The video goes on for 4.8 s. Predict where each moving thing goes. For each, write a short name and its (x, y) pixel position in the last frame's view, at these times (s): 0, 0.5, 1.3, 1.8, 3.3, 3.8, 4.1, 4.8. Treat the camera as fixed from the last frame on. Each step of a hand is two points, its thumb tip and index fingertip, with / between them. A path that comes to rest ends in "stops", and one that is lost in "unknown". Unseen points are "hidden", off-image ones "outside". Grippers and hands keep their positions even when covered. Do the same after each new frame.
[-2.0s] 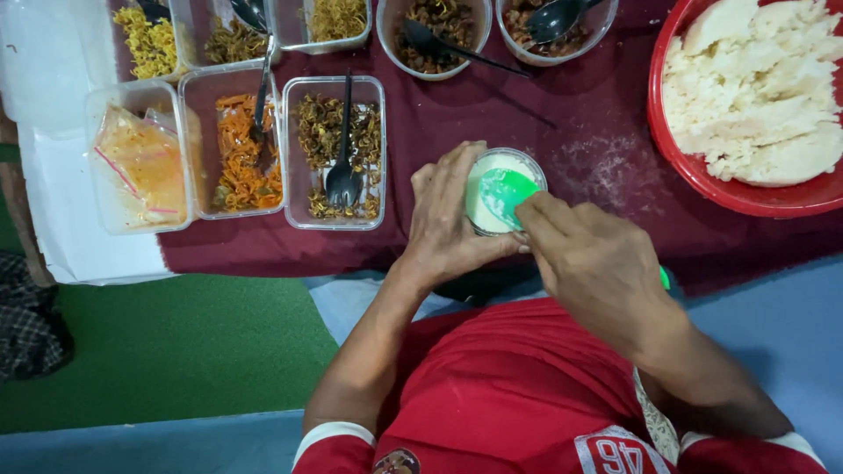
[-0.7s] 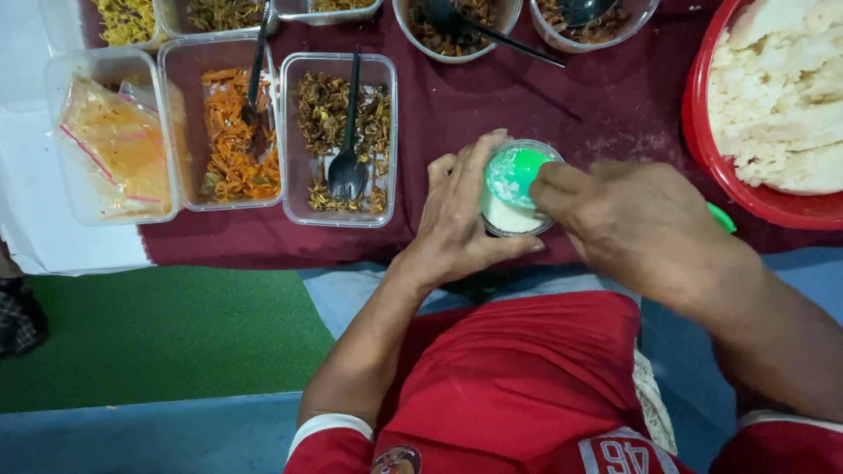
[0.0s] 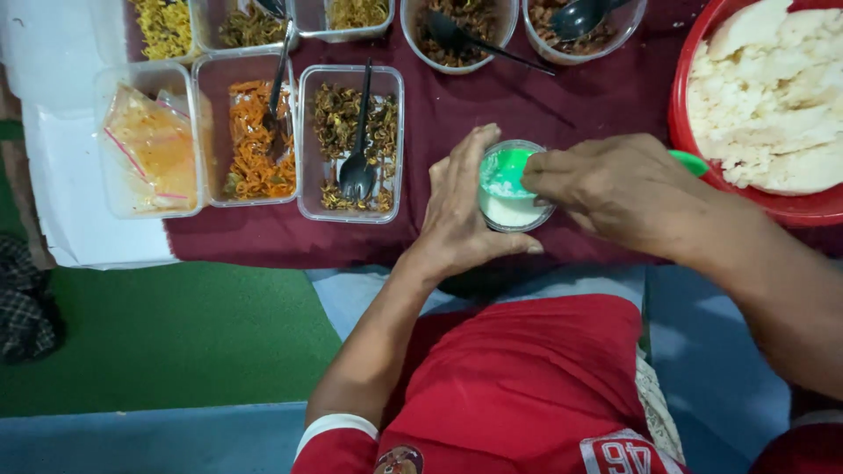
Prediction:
green plastic rice paddle: (523, 172) (526, 170) (566, 195) (550, 190) (529, 169) (527, 170) (528, 169) (532, 164)
left hand: (541, 252)/(492, 133) (541, 244)/(494, 130) (530, 236)/(497, 137) (542, 236)/(487, 134) (536, 238)/(503, 138) (530, 237)/(501, 140) (541, 244)/(494, 133) (538, 235)/(484, 127)
right hand: (564, 201)/(522, 181) (556, 200)/(526, 179) (572, 219)/(564, 196) (560, 221)/(549, 201) (569, 189)/(557, 193) (569, 189)/(540, 187) (553, 199)/(527, 182) (553, 191)/(547, 190)

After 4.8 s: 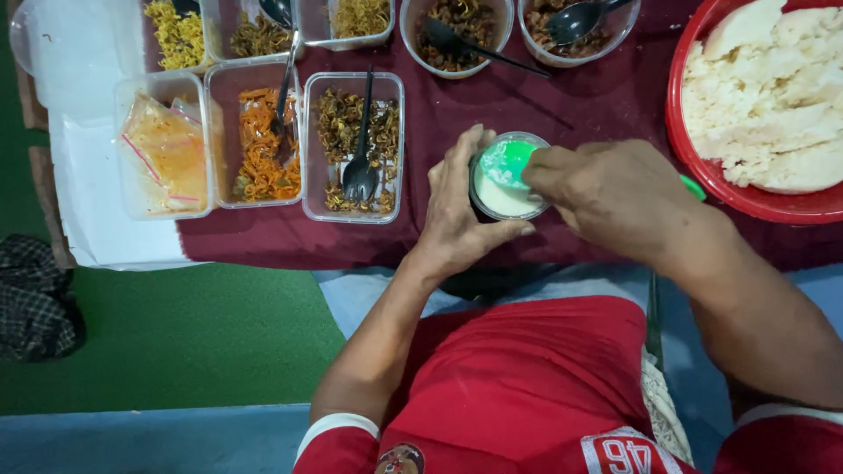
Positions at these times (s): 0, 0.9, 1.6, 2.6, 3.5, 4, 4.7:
green plastic rice paddle: (524, 165) (556, 166) (533, 177) (526, 170) (527, 173) (544, 177) (524, 171)
left hand: (532, 234)/(477, 130) (537, 235)/(485, 137) (539, 237)/(490, 136) (534, 240)/(492, 137) (522, 231)/(489, 133) (528, 234)/(483, 134) (534, 238)/(482, 133)
right hand: (545, 191)/(540, 190) (576, 196)/(564, 169) (557, 207)/(528, 191) (560, 200)/(543, 194) (577, 210)/(526, 185) (559, 209)/(548, 184) (550, 217)/(535, 197)

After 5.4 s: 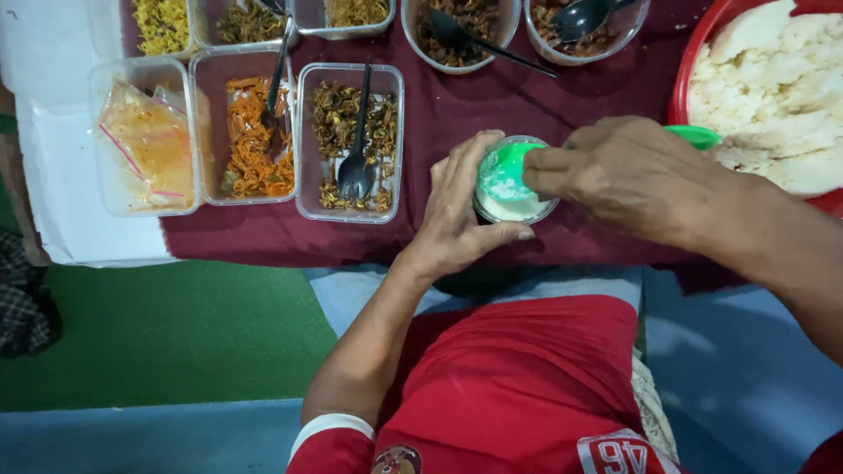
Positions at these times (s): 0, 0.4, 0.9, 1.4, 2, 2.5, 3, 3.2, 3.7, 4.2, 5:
green plastic rice paddle: (523, 167) (547, 165) (553, 179) (531, 168) (521, 161) (517, 160) (568, 172) (563, 190) (540, 168) (537, 155) (554, 144)
left hand: (532, 238)/(497, 139) (534, 240)/(487, 130) (545, 237)/(484, 130) (542, 233)/(484, 131) (535, 229)/(490, 132) (524, 221)/(484, 131) (538, 229)/(484, 134) (533, 225)/(488, 129) (540, 231)/(485, 132) (536, 230)/(493, 132) (532, 230)/(487, 131)
right hand: (562, 187)/(540, 187) (566, 199)/(546, 177) (552, 215)/(546, 191) (545, 212)/(539, 201) (556, 187)/(538, 186) (559, 182)/(526, 181) (575, 205)/(571, 178) (568, 222)/(559, 201) (557, 197)/(546, 188) (569, 190)/(546, 193) (591, 182)/(553, 159)

